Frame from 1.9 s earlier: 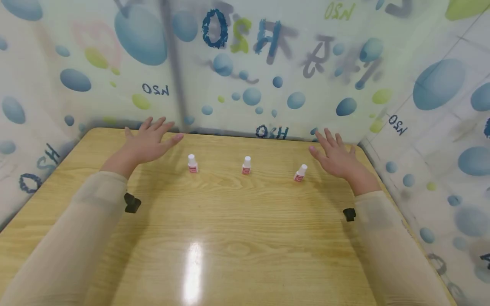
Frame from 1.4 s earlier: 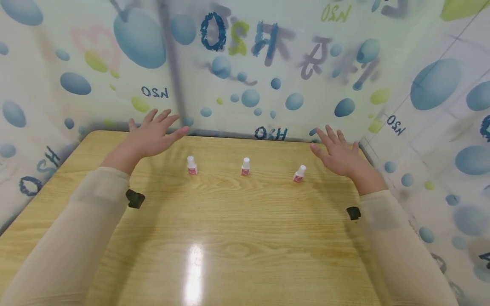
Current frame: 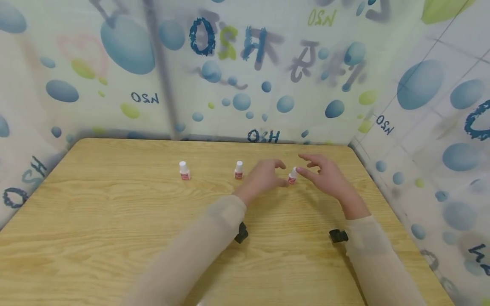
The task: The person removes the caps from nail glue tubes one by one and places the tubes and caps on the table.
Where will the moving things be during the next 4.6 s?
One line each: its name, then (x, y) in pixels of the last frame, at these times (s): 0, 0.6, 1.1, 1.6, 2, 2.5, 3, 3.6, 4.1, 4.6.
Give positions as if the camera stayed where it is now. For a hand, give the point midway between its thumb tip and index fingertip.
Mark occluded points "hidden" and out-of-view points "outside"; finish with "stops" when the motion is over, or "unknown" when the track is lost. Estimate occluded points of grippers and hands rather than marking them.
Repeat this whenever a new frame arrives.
right hand: (294, 162) (291, 165) (292, 169) stops

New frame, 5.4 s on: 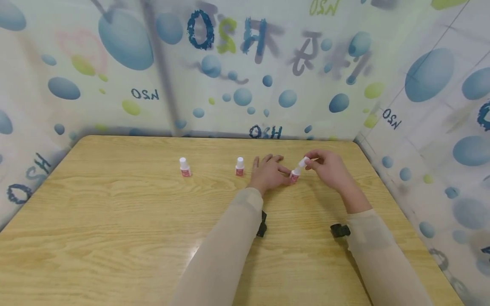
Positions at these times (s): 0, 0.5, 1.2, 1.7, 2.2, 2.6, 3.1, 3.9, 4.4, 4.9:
white nail glue cap with brush: (304, 162) (310, 159) (317, 154) (315, 163) (310, 167) (307, 171) (305, 175) stops
right hand: (301, 159) (308, 155) (313, 155) (308, 165) (305, 168) (301, 172) (300, 177) (299, 178) (300, 178) (307, 153)

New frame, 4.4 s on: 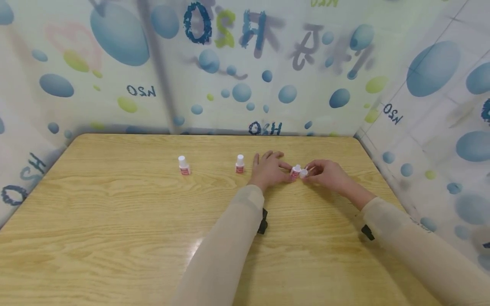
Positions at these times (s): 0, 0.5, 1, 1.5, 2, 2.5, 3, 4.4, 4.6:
left hand: (290, 173) (286, 172) (266, 150) (233, 161) (234, 168) stops
right hand: (300, 175) (308, 150) (277, 137) (242, 144) (234, 158) stops

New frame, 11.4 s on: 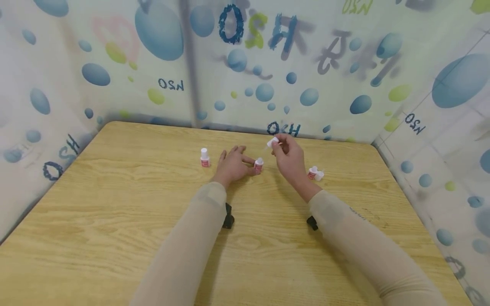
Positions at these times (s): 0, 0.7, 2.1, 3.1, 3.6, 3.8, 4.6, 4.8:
white nail glue cap with brush: (273, 142) (271, 150) (267, 165) stops
left hand: (253, 166) (254, 167) (254, 167) (254, 167) (255, 166) (256, 167) (229, 138) (210, 141)
right hand: (269, 139) (267, 150) (262, 167) (262, 168) (262, 169) (263, 168) (247, 145) (233, 146)

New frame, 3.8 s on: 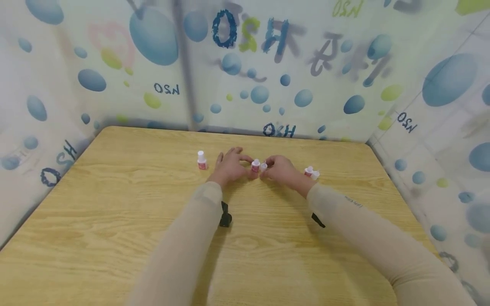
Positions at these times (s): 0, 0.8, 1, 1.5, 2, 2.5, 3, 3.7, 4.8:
left hand: (252, 168) (224, 140) (206, 144) (191, 155) (198, 163) stops
right hand: (259, 169) (242, 147) (228, 148) (203, 149) (195, 153) stops

